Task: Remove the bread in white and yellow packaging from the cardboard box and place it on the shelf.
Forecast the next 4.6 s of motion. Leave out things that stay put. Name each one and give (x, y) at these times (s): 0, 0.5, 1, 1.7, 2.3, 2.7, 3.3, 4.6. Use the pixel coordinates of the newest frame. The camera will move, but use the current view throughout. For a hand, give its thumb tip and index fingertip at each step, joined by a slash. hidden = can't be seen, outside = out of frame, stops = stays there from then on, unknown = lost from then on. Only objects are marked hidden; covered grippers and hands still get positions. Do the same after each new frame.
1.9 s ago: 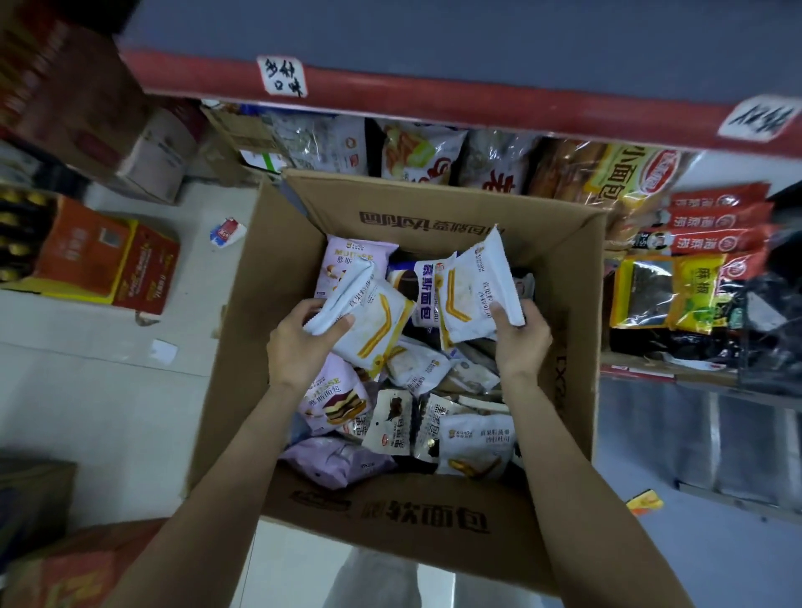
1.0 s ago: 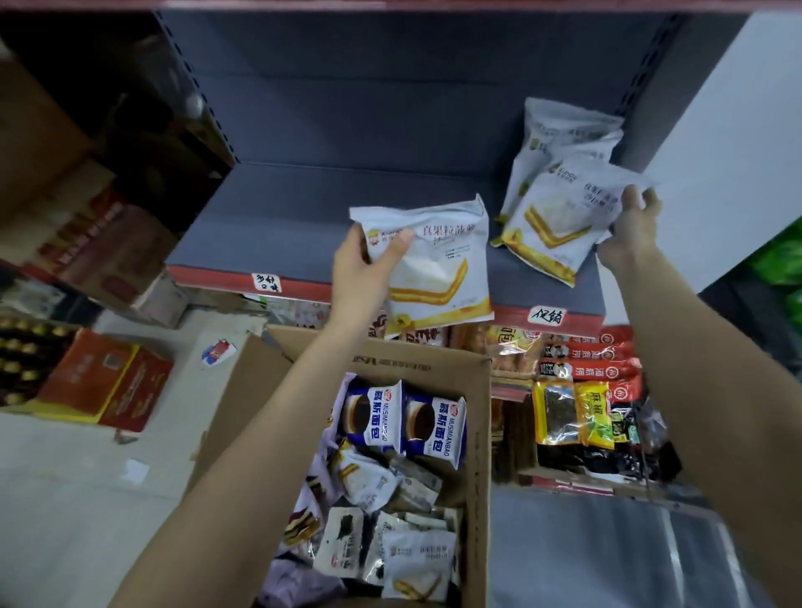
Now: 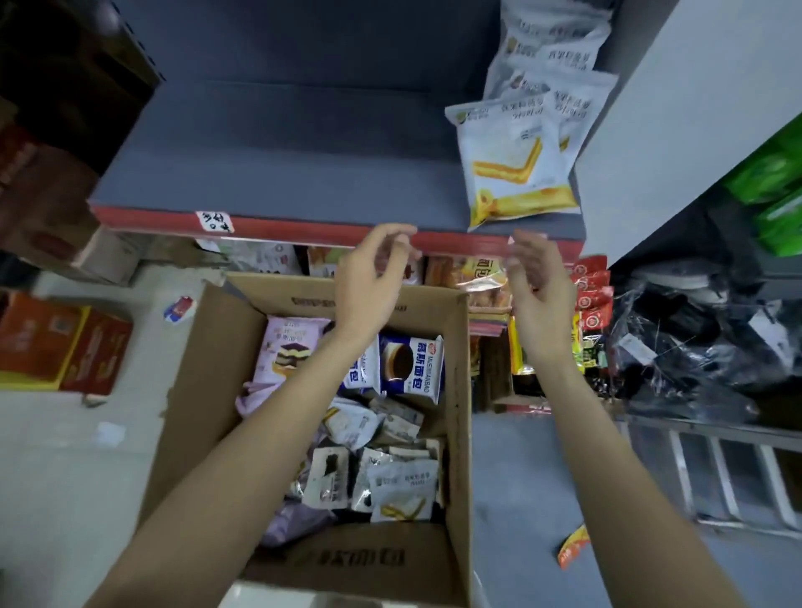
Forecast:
white and yellow bread pack: (403, 489) (403, 489) (389, 498) (376, 433) (541, 243) (545, 161) (534, 161) (559, 151)
purple mousse bread pack: (275, 461) (275, 461) (249, 444) (271, 453) (322, 365) (389, 317) (423, 297) (397, 309)
left hand: (403, 237)/(416, 229) (306, 448)/(307, 431) (298, 464)/(299, 441) (269, 455)/(257, 418) (315, 359)/(284, 330) (377, 315)/(334, 299) (413, 295)/(359, 283) (390, 306)/(337, 291)
right hand: (511, 260)/(512, 236) (400, 462)/(393, 440) (405, 479)/(403, 476) (402, 423)/(407, 435) (612, 236)/(601, 258) (605, 108)/(597, 101) (577, 132)/(577, 110) (532, 189)/(571, 153)

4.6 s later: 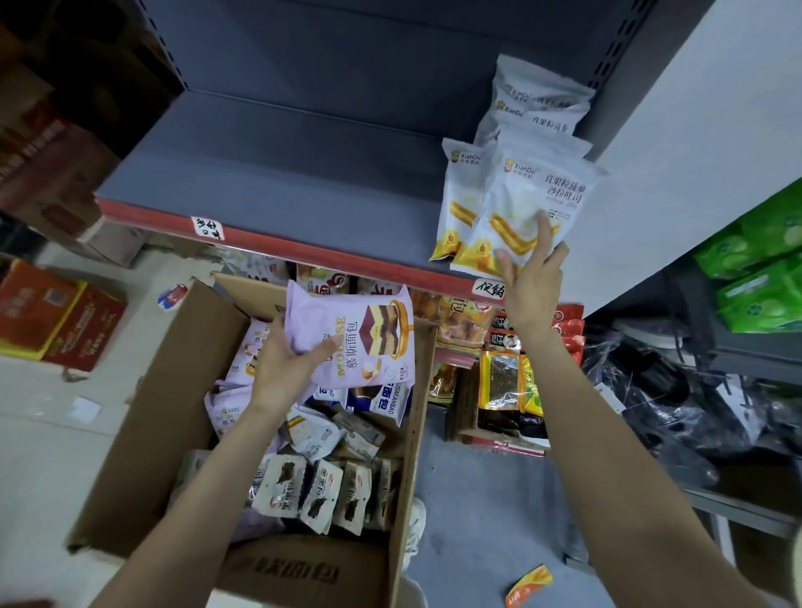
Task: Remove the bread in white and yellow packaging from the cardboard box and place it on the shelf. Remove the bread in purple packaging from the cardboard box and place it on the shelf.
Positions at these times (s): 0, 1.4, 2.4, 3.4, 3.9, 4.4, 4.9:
white and yellow bread pack: (526, 211) (509, 217) stops
purple mousse bread pack: (352, 336) (307, 211) (371, 91) stops
purple mousse bread pack: (251, 352) (251, 352) (251, 352) (253, 353) (249, 351) (288, 369) (326, 183)
purple mousse bread pack: (231, 411) (231, 411) (231, 411) (245, 420) (242, 420) (204, 394) (164, 246)
left hand: (345, 332)/(307, 309) (301, 193)/(295, 154) (276, 208)/(282, 197) (239, 421)/(235, 388) (231, 431)/(231, 397) (209, 398)/(191, 362) (168, 232)/(148, 218)
right hand: (497, 242)/(539, 213) (312, 240)/(338, 178) (327, 222)/(334, 198) (268, 367)/(283, 363) (256, 353)/(284, 345) (314, 375)/(329, 351) (353, 205)/(377, 173)

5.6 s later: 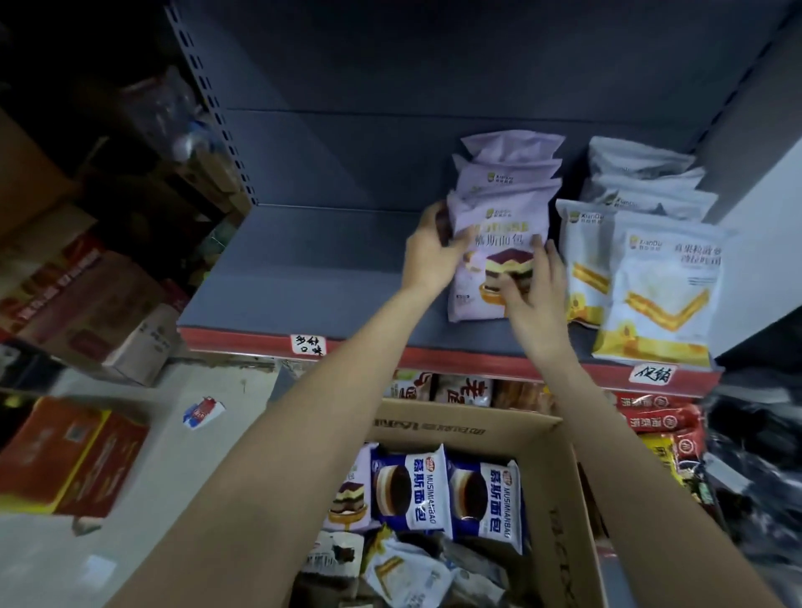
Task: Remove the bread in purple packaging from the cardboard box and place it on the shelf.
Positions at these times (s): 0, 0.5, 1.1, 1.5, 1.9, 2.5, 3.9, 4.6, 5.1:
purple mousse bread pack: (500, 251) (534, 192) stops
purple mousse bread pack: (352, 491) (352, 491) (352, 491) (337, 494) (335, 489) (391, 531) (532, 276) (558, 272) (558, 272)
purple mousse bread pack: outside outside outside outside outside outside (390, 309) (477, 277) (472, 276)
left hand: (471, 233)/(447, 209) (415, 317)/(420, 290) outside outside outside outside (302, 275)/(309, 275) (440, 220)/(438, 201) (392, 297)/(395, 281)
right hand: (503, 271)/(532, 237) (470, 365)/(476, 326) (403, 600)/(394, 577) (351, 505)/(366, 489) (340, 492)/(365, 471) (414, 556)/(424, 512) (541, 306)/(591, 266) (479, 327)/(499, 297) (483, 376)/(490, 343)

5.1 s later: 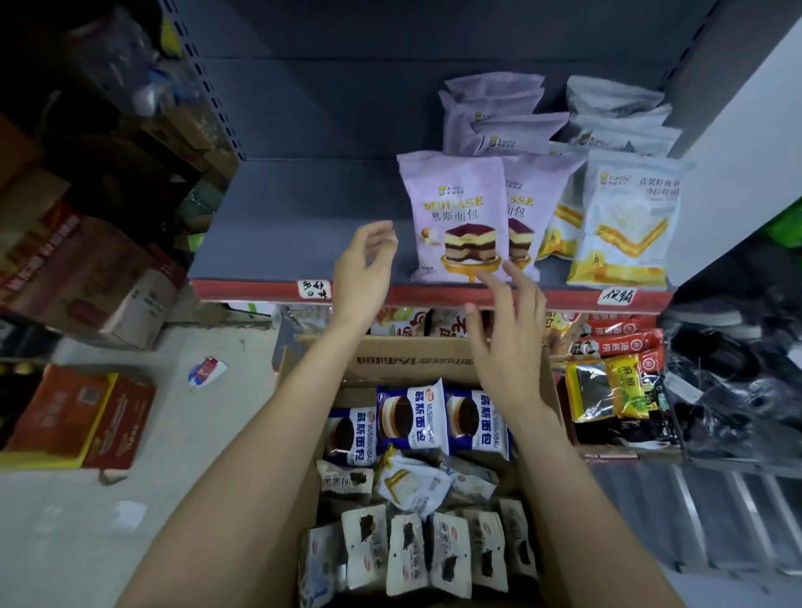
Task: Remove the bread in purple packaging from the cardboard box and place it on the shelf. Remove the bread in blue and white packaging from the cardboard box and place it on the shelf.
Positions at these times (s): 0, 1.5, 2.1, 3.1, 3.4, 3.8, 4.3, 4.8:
blue and white bread pack: (412, 417) (407, 411) (436, 402) (289, 248) (271, 177) (273, 134) (347, 101) (388, 103)
blue and white bread pack: (351, 435) (358, 439) (370, 426) (164, 318) (173, 218) (211, 190) (298, 165) (327, 165)
left hand: (391, 237)/(392, 224) (362, 453)/(365, 399) (365, 447)/(350, 405) (143, 310)/(108, 289) (158, 207)/(126, 179) (191, 165)/(172, 151) (285, 141)/(267, 127) (312, 155)/(301, 127)
right hand: (473, 302)/(479, 273) (415, 425)/(438, 397) (445, 414)/(468, 387) (317, 262)/(330, 222) (284, 178)/(291, 145) (284, 115)/(296, 94) (351, 122)/(350, 97) (366, 137)/(381, 93)

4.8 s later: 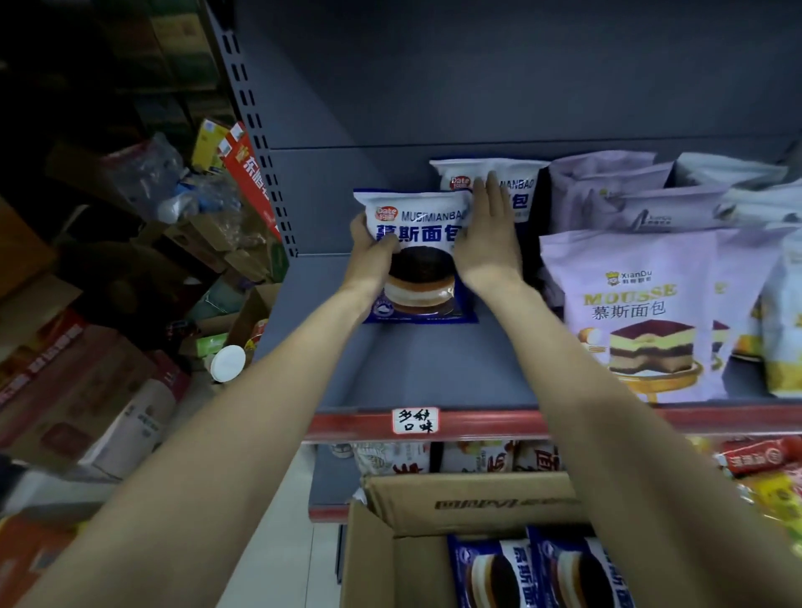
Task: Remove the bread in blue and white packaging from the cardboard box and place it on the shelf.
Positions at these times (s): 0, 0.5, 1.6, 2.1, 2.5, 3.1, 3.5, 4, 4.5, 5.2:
blue and white bread pack: (491, 186) (490, 169) stops
blue and white bread pack: (417, 256) (479, 245) hidden hidden hidden hidden hidden (496, 199) stops
blue and white bread pack: (579, 570) (579, 570) (607, 585) (584, 586) (587, 592) (589, 597) (613, 600) (752, 574) (460, 268) (503, 213)
blue and white bread pack: (494, 573) (494, 573) (501, 585) (481, 581) (481, 593) (483, 591) (484, 569) (451, 562) (352, 354) (468, 308)
left hand: (394, 246)/(380, 216) (437, 251)/(420, 214) outside/(490, 580) (504, 605)/(483, 527) (474, 594)/(466, 560) outside/(477, 549) (496, 602)/(469, 529) outside/(388, 513) (375, 384)/(262, 323) (499, 317)/(408, 286)
right hand: (466, 222)/(482, 175) (464, 308)/(491, 256) outside/(625, 568) outside/(628, 571) outside/(618, 596) outside/(627, 571) outside/(650, 564) outside (485, 269)/(498, 216) (614, 317)/(596, 257)

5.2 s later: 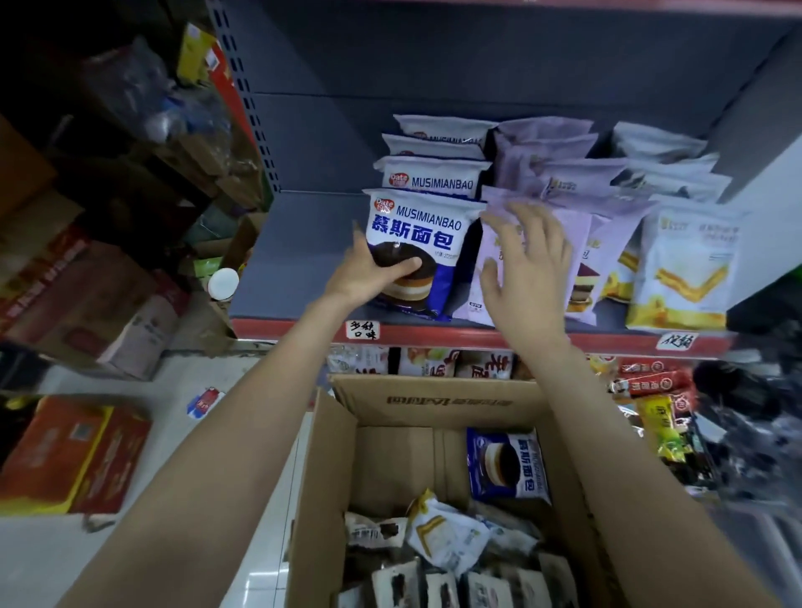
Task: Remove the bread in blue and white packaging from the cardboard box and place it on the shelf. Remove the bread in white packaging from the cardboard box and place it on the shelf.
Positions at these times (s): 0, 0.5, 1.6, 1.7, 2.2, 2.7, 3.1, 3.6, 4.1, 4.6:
blue and white bread pack: (415, 248) (402, 230) (402, 230) (402, 230) (402, 230) (402, 230) (402, 230) (402, 230) (402, 230) hidden
blue and white bread pack: (508, 465) (508, 465) (460, 463) (460, 459) (478, 460) (411, 294) (416, 253) (408, 266) (408, 261) hidden
left hand: (427, 256)/(367, 227) (424, 416)/(426, 407) (452, 471)/(424, 440) (453, 467)/(424, 434) (455, 465)/(445, 425) (374, 331)/(353, 290) (377, 283)/(358, 248) (385, 301)/(351, 272) (376, 438)/(382, 429) (361, 530)/(370, 496)
right hand: (499, 261)/(491, 216) (507, 475)/(497, 467) (463, 480)/(483, 438) (465, 473)/(491, 435) (545, 447)/(524, 436) (459, 337)/(496, 276) (464, 310)/(496, 240) (464, 302)/(486, 245) (498, 525)/(479, 500) (476, 543)/(480, 504)

